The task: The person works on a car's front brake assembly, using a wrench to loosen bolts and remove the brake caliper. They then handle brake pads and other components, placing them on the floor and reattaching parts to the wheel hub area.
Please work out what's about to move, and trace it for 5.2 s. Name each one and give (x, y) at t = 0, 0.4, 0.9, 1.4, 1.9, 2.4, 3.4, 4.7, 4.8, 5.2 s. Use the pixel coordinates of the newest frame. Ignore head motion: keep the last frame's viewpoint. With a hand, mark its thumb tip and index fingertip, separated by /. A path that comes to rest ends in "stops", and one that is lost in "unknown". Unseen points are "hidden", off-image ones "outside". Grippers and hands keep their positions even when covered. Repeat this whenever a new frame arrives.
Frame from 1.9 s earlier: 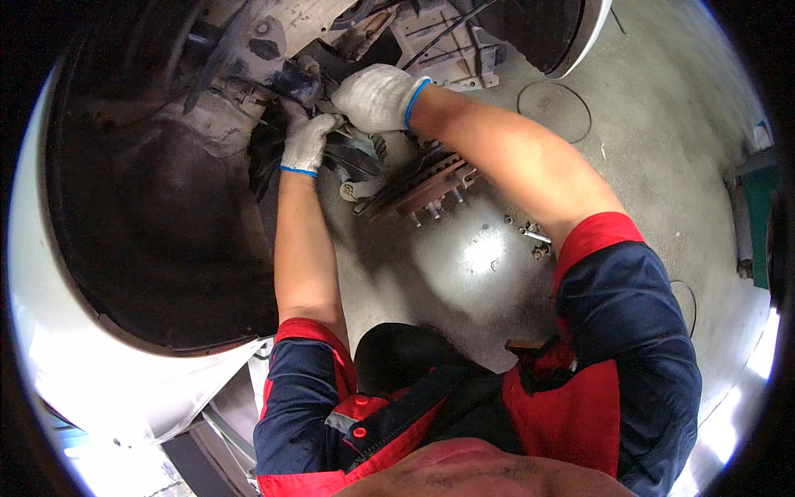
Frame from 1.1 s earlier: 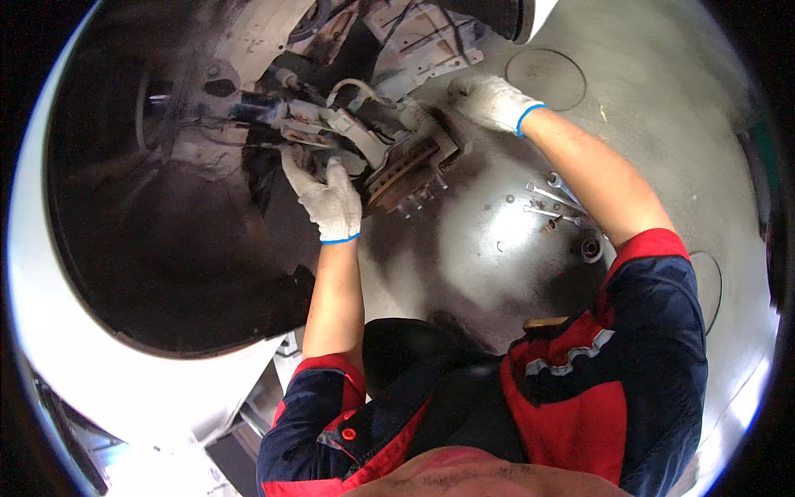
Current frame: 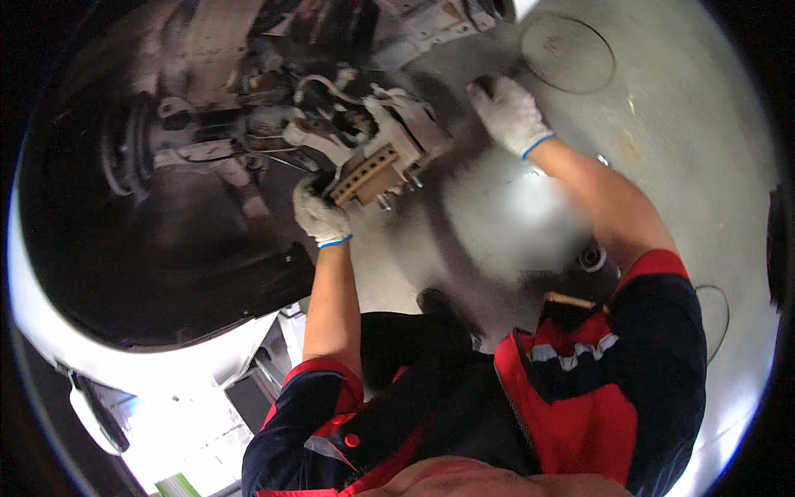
brake rotor and hub assembly with caliper: (370, 171) (370, 173) (363, 178) (360, 177) (372, 175) (378, 172) (378, 171) (379, 171) (380, 171) (387, 164)
left hand: (304, 194)/(316, 174) (300, 197)/(308, 177) (297, 196)/(302, 179) (300, 193)/(300, 178) (305, 192)/(308, 172) (308, 190)/(315, 173) (309, 190)/(314, 172) (308, 187)/(313, 172) (310, 187)/(315, 171) (319, 174)/(325, 161)
right hand: (473, 89)/(484, 91) (592, 135)/(595, 134) (583, 145)/(580, 140) (553, 195)/(556, 188) (547, 232)/(543, 226) (544, 228)/(544, 225) (546, 226)/(544, 221) (547, 229)/(546, 224) (547, 227)/(545, 222) (547, 217)/(545, 212)

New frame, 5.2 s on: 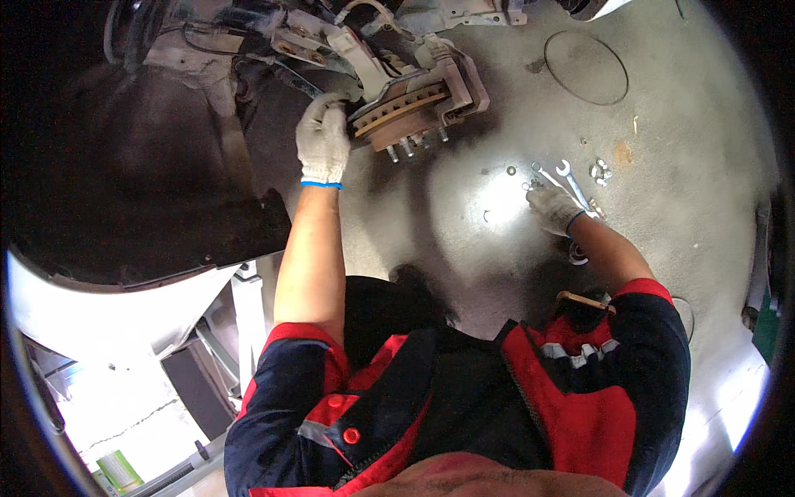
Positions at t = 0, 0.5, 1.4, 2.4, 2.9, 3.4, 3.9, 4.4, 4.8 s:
large rusty bolt: hidden hidden (479, 169) (507, 161) (479, 170) (381, 176) hidden hidden hidden
left hand: (333, 107)/(341, 96) (301, 120)/(310, 107) (469, 180)/(465, 151) (532, 238)/(527, 220) (446, 144)/(458, 142) (408, 177)/(410, 158) (316, 125)/(317, 115) (322, 119)/(326, 110) (274, 15)/outside
right hand: (536, 207)/(534, 202) (531, 191)/(532, 182) (485, 178)/(481, 164) (526, 167)/(505, 130) (495, 165)/(469, 132) (398, 185)/(375, 148) (444, 53)/(459, 43) (429, 59)/(432, 43) (428, 60)/(433, 38)

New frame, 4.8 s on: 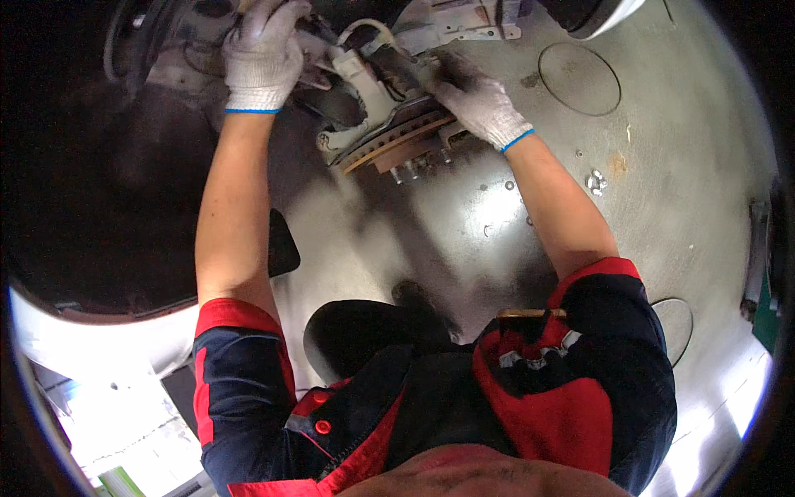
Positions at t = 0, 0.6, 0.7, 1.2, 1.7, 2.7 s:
brake rotor and hub assembly with caliper: (400, 140) (389, 145) (393, 143) (376, 129) (374, 133) (368, 132)
left hand: (285, 29)/(292, 8) (284, 20)/outside (287, 14)/outside (286, 22)/(296, 5) (356, 46)/(378, 38) (304, 114)/(303, 106)
right hand: (437, 80)/(442, 56) (437, 102)/(439, 70) (442, 94)/(441, 66) (418, 63)/(415, 52) (405, 64)/(410, 51) (378, 58)/(391, 52)

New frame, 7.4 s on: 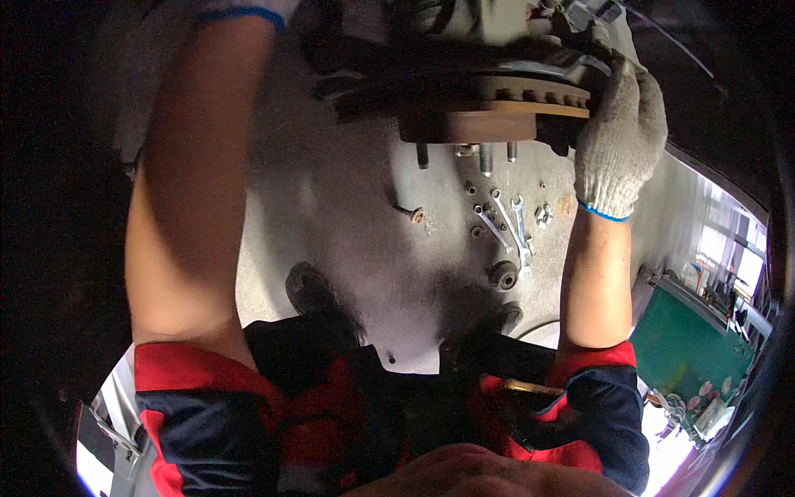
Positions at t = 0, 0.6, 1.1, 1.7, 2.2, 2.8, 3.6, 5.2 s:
brake rotor and hub assembly with caliper: (470, 106) (475, 103) (497, 99) (520, 103) (551, 105) (533, 75) (368, 55) (358, 66)
large rusty bolt: (411, 214) (411, 214) (411, 214) (407, 207) (461, 179) (682, 84) outside outside
right hand: (627, 67)/(609, 56) (618, 58)/(613, 51) (592, 66)/(597, 60) (397, 215)/(388, 204) (584, 109)/(589, 97) (576, 166)/(600, 32) (474, 83)/(456, 67) (404, 81)/(386, 77)

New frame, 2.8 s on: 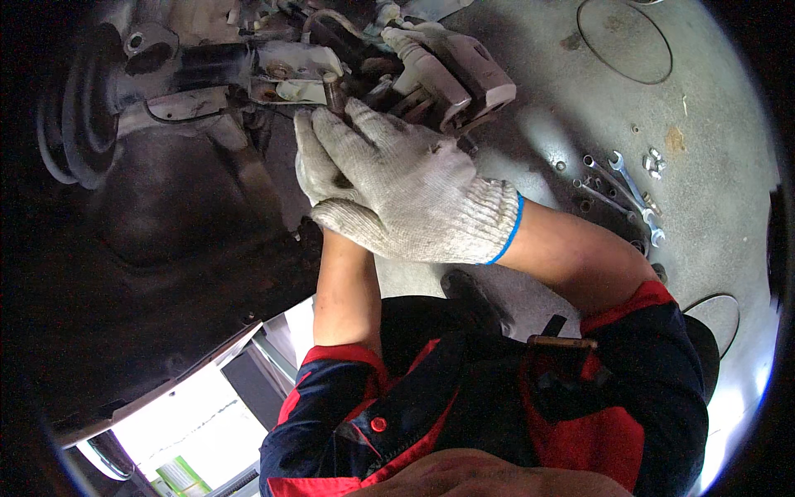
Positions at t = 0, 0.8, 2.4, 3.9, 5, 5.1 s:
brake rotor and hub assembly with caliper: (416, 99) (394, 121) (429, 107) (474, 59) (467, 77) (462, 78)
large rusty bolt: (333, 94) (317, 102) (289, 134) (246, 122) (271, 108) (268, 114)
left hand: (368, 126)/(330, 110) (332, 121)/(307, 118) (361, 117)/(344, 111) (345, 90)/(303, 81) (295, 92)/(298, 82) (294, 96)/(297, 87)
right hand: (324, 211)/(325, 118) (484, 82)/(465, 80) (467, 100)/(455, 103) (494, 81)/(467, 81) (505, 77)/(472, 82) (504, 79)/(471, 84)

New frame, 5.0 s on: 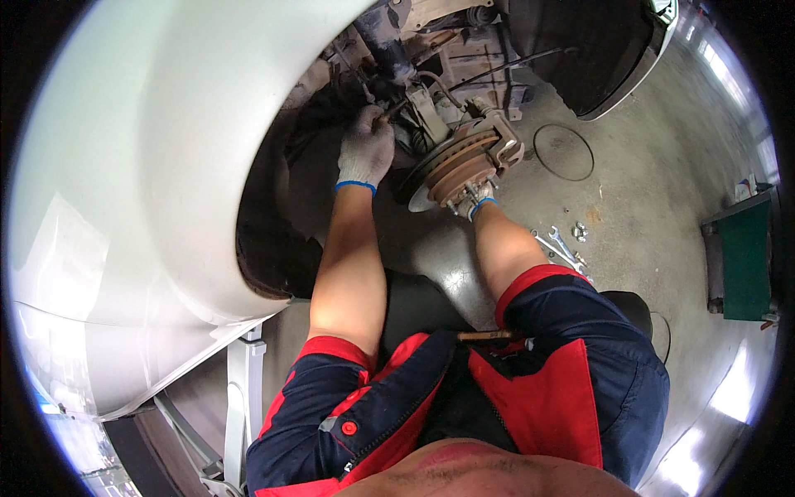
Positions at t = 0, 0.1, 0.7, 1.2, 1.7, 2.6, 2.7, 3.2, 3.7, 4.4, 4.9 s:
brake rotor and hub assembly with caliper: (457, 166) (454, 167) (467, 154) (455, 163) (453, 163) (471, 161) (484, 159) (484, 144) (484, 149) (471, 154) (459, 160)
left hand: (383, 118)/(380, 115) (382, 120)/(380, 118) (454, 119)/(451, 113) (410, 117)/(400, 108) (384, 109)/(378, 101) (425, 134)/(419, 127) (468, 153)/(464, 144) (486, 155)/(487, 146) (482, 142)/(480, 133) (394, 105)/(387, 90) (408, 106)/(386, 94)
right hand: (486, 169)/(457, 172) (486, 170)/(456, 174) (476, 169)/(453, 168) (487, 169)/(460, 173) (485, 167)/(460, 167) (488, 162)/(464, 163) (486, 156)/(464, 158) (451, 189)/(461, 172) (462, 198)/(467, 178) (459, 196)/(461, 181) (485, 166)/(464, 166)

